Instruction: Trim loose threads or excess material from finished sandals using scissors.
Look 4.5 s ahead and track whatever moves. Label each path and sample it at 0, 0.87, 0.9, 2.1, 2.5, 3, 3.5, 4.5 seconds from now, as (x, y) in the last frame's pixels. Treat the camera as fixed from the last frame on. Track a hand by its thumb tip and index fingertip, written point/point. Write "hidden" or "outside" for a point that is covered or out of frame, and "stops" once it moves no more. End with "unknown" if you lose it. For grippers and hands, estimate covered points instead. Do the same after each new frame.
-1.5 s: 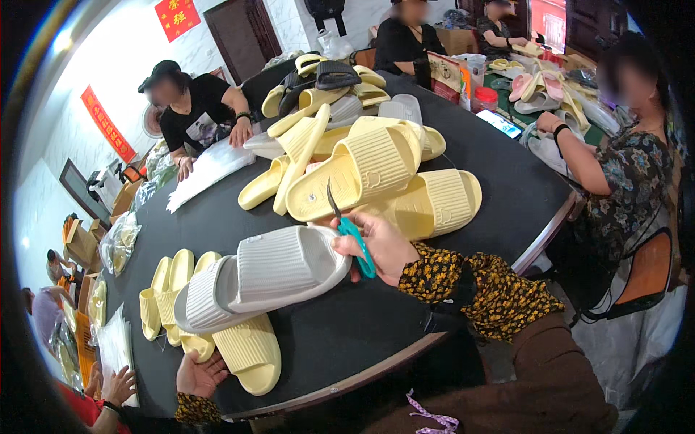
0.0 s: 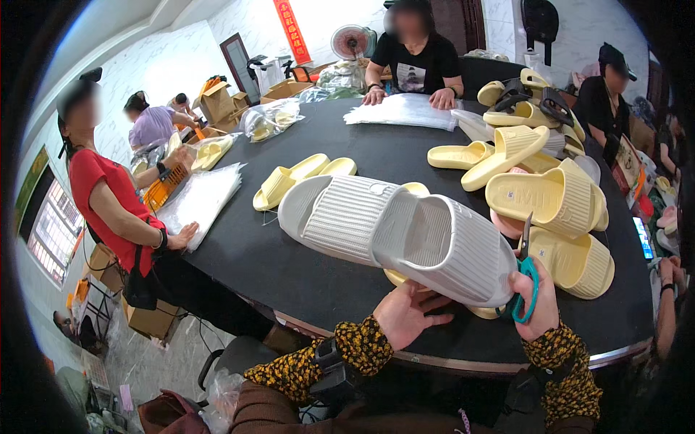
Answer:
teal-handled scissors: (526, 277) (617, 237) (621, 234) (653, 229) (623, 195) (588, 144) (584, 162) (535, 232)
pair of grey sandals: (396, 237) (491, 143) (498, 136) (603, 136) (578, 128) (616, 165) stops
pair of yellow sandals: (404, 278) (456, 206) (459, 195) (503, 137) (509, 142) stops
left hand: (421, 273)/(438, 276) (451, 190)/(473, 189) (456, 182)/(475, 181) (500, 161)/(500, 158) (476, 162)/(469, 151) (476, 172)/(471, 156) (464, 190)/(458, 164) (503, 200)/(500, 174)
right hand: (516, 273)/(512, 256) (617, 218)/(607, 203) (623, 216)/(612, 202) (661, 215)/(660, 211) (619, 185)/(623, 181) (582, 141)/(587, 131) (581, 161)/(583, 144) (534, 233)/(529, 213)

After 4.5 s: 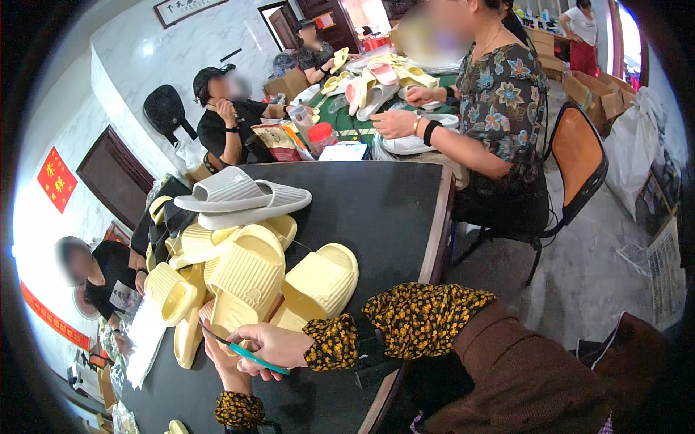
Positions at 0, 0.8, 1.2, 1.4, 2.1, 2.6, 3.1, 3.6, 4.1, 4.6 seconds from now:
teal-handled scissors: (244, 353) (234, 349) (234, 347) (235, 346) (235, 373) (237, 366) (253, 330) (244, 379) (246, 377) (250, 364)
left hand: (229, 333)/(210, 318) (225, 314)/(199, 301) (232, 308)/(200, 304) (233, 310)/(199, 306) (253, 297)/(215, 281) (255, 304)/(224, 290) (256, 312)/(226, 301) (256, 321)/(228, 313) (255, 323)/(228, 316) (249, 329)/(223, 325)
right hand: (239, 366)/(229, 345) (233, 365)/(220, 348) (229, 360)/(218, 344) (229, 358)/(218, 340) (263, 415)/(236, 406) (280, 237)/(248, 264) (318, 138)/(322, 156) (243, 387)/(233, 376) (243, 382)/(234, 370) (243, 367)/(235, 360)

